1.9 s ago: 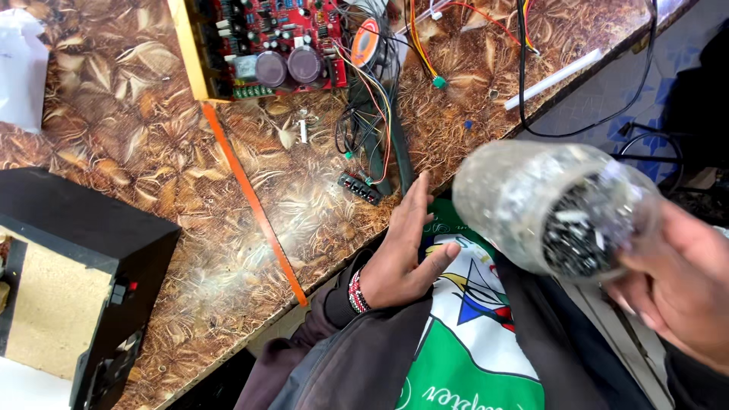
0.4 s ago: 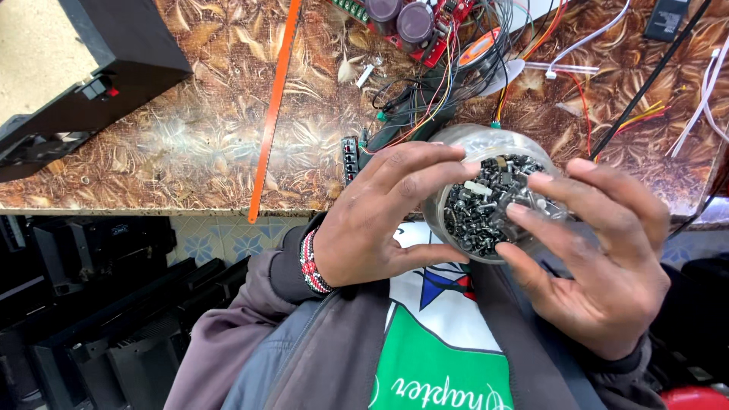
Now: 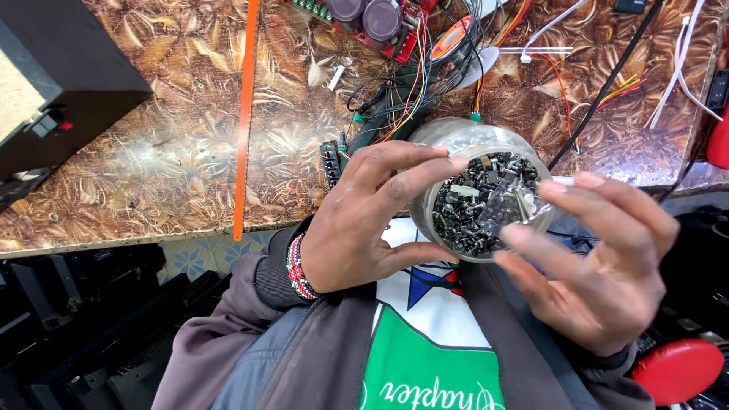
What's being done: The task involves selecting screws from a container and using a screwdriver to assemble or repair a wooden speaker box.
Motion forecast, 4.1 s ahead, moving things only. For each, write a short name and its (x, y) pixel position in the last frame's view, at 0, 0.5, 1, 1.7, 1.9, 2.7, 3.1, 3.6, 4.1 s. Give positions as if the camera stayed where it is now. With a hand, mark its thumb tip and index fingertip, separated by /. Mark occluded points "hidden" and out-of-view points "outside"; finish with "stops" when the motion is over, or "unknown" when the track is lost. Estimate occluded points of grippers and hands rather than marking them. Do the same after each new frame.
small clear plastic bag of parts: (515, 207) (569, 209) (622, 180) (535, 113) stops
left hand: (456, 259)/(452, 164) (459, 261)/(448, 148) (457, 262)/(446, 146) (482, 262)/(493, 188) (482, 285)/(487, 164) (446, 347)/(459, 311) (443, 351)/(463, 331) (365, 211)/(352, 254) (375, 208)/(371, 238)
right hand: (504, 254)/(511, 233) (646, 218)/(586, 192) (687, 194)/(663, 169) (597, 180)/(592, 189) (518, 231)/(522, 211) (496, 349)/(515, 326) (489, 344)/(461, 331) (507, 266)/(533, 214) (496, 276)/(517, 205)

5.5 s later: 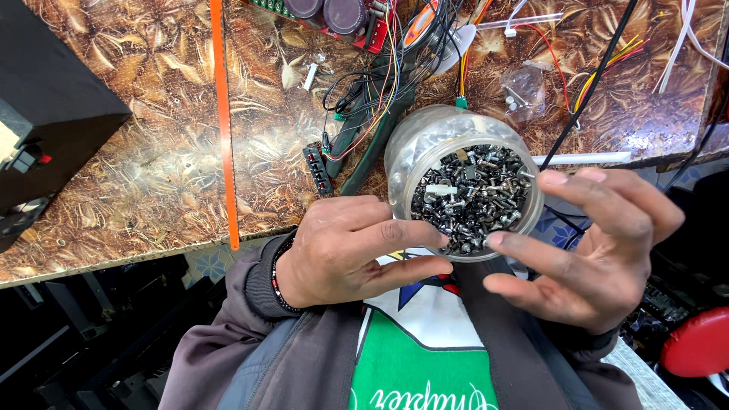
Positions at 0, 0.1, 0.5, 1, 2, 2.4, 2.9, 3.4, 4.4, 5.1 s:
small white plastic piece: (441, 190) (441, 190) (441, 190) (441, 190) (441, 190) (441, 190) (441, 190) (455, 208) (486, 221) (486, 221)
left hand: (447, 268)/(438, 237) (449, 268)/(429, 239) (447, 269)/(441, 229) (443, 267)/(440, 232) (436, 264)/(437, 231) (435, 262)/(428, 237) (429, 263)/(418, 178) (431, 262)/(437, 209) (425, 260)/(417, 164) (422, 263)/(420, 164)
right hand: (489, 287)/(499, 233) (499, 283)/(507, 223) (457, 305)/(462, 225) (485, 289)/(499, 224) (460, 286)/(479, 213) (475, 277)/(490, 222) (465, 283)/(480, 215) (469, 287)/(480, 198) (448, 279)/(478, 172) (438, 201)/(458, 198)

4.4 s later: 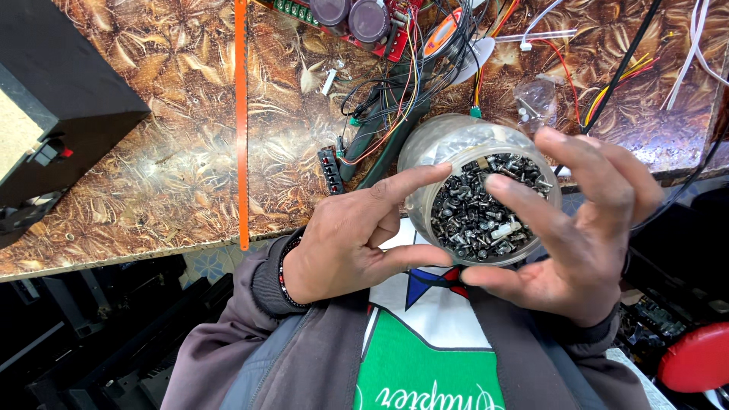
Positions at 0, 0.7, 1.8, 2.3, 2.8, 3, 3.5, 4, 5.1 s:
left hand: (442, 264)/(437, 169) (440, 267)/(440, 170) (474, 287)/(470, 244) (504, 393)/(510, 355) (338, 337)/(350, 321) outside/(18, 353) outside outside outside
right hand: (466, 283)/(497, 179) (459, 207)/(478, 204) (491, 239)/(510, 235) (510, 340)/(515, 350) (450, 347)/(453, 335) (445, 292)/(420, 295) (165, 332)/(186, 325) (178, 332)/(192, 325) (137, 403)/(137, 360)

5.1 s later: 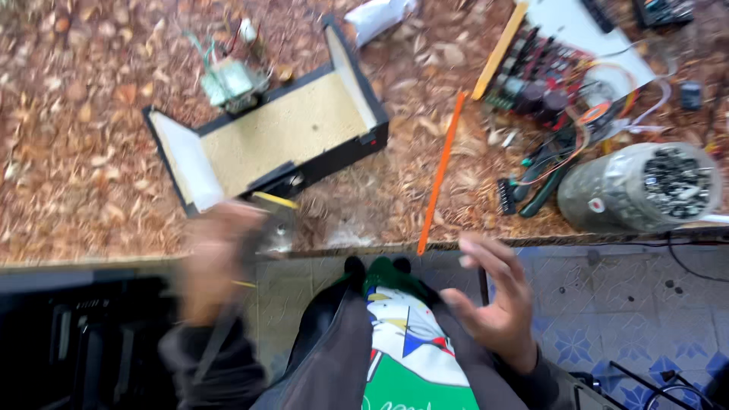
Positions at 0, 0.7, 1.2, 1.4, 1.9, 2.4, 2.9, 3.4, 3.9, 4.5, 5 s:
screwdriver with grey and yellow handle: (253, 233) (460, 260) (426, 266) (426, 269) (421, 285) (425, 282) (479, 274) outside outside outside outside
small dark screw: hidden hidden (372, 186) (370, 189) (357, 188) hidden hidden hidden hidden hidden hidden
small round-headed screw: hidden hidden hidden hidden hidden hidden hidden hidden (667, 164) (658, 140) hidden
left hand: (256, 215)/(257, 215) (345, 209)/(358, 201) (363, 189)/(378, 184) (362, 187)/(377, 185) (347, 188)/(368, 188) (361, 193)/(371, 193) (414, 202)/(407, 217) (599, 185)/(598, 180) (663, 169)/(658, 158) (656, 132)/(647, 147) (516, 144)/(511, 140)
right hand: (447, 292)/(464, 247) (451, 284)/(447, 285) (427, 291)/(432, 259) (427, 290)/(429, 261) (420, 307)/(424, 272) (421, 305)/(426, 272) (472, 297)/(480, 268) outside outside outside outside

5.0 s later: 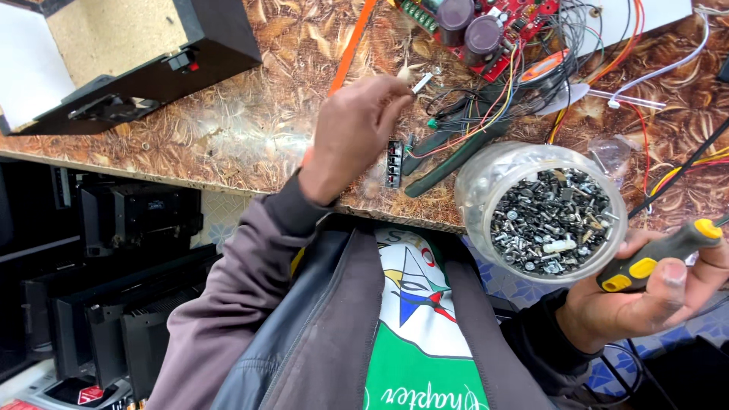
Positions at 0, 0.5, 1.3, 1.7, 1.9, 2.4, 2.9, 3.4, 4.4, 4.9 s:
screwdriver with grey and yellow handle: (704, 230) (689, 228) (688, 229) (681, 221) (682, 222) (675, 224) (718, 281) outside (710, 387) (714, 358)
left hand: (410, 102)/(407, 94) (358, 96)/(370, 96) (504, 271)/(505, 225) (505, 275)/(511, 225) (509, 277)/(525, 223) (506, 276)/(519, 240) (496, 275)/(488, 243) (506, 278)/(526, 243) (495, 282)/(548, 274) (491, 273)/(536, 271)
right hand: (673, 268)/(702, 227) (672, 265)/(697, 216) (661, 267)/(674, 231) (657, 262)/(670, 225) (656, 262)/(674, 230) (650, 263)/(665, 228) (696, 299)/(698, 303) outside outside/(640, 391) outside/(673, 352)

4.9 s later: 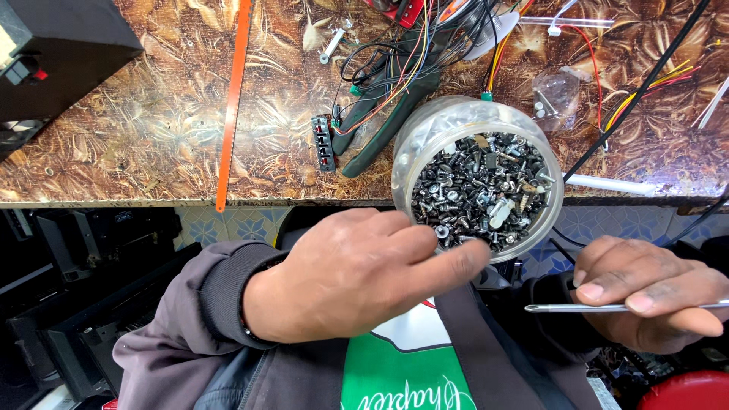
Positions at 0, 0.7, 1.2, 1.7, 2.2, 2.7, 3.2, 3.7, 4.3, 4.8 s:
screwdriver with grey and yellow handle: (678, 305) (669, 277) (690, 279) (709, 278) (716, 276) (712, 277) (713, 279) (715, 282) (721, 285) (710, 285)
left hand: (433, 256)/(479, 247) (433, 263)/(510, 231) (443, 258)/(503, 232) (464, 262)/(492, 218) (473, 269)/(487, 227) (476, 286)/(526, 210) (483, 282)/(538, 203) (507, 298)/(526, 199) (505, 306)/(494, 211) (495, 292)/(479, 206)
right hand: (706, 324)/(636, 303) (688, 293)/(624, 276) (698, 294)/(636, 277) (689, 292)/(633, 277) (706, 289)/(646, 271) (719, 289)/(657, 268) (727, 290)/(660, 265) (724, 289)/(659, 266) (727, 290)/(666, 268) outside/(693, 270)

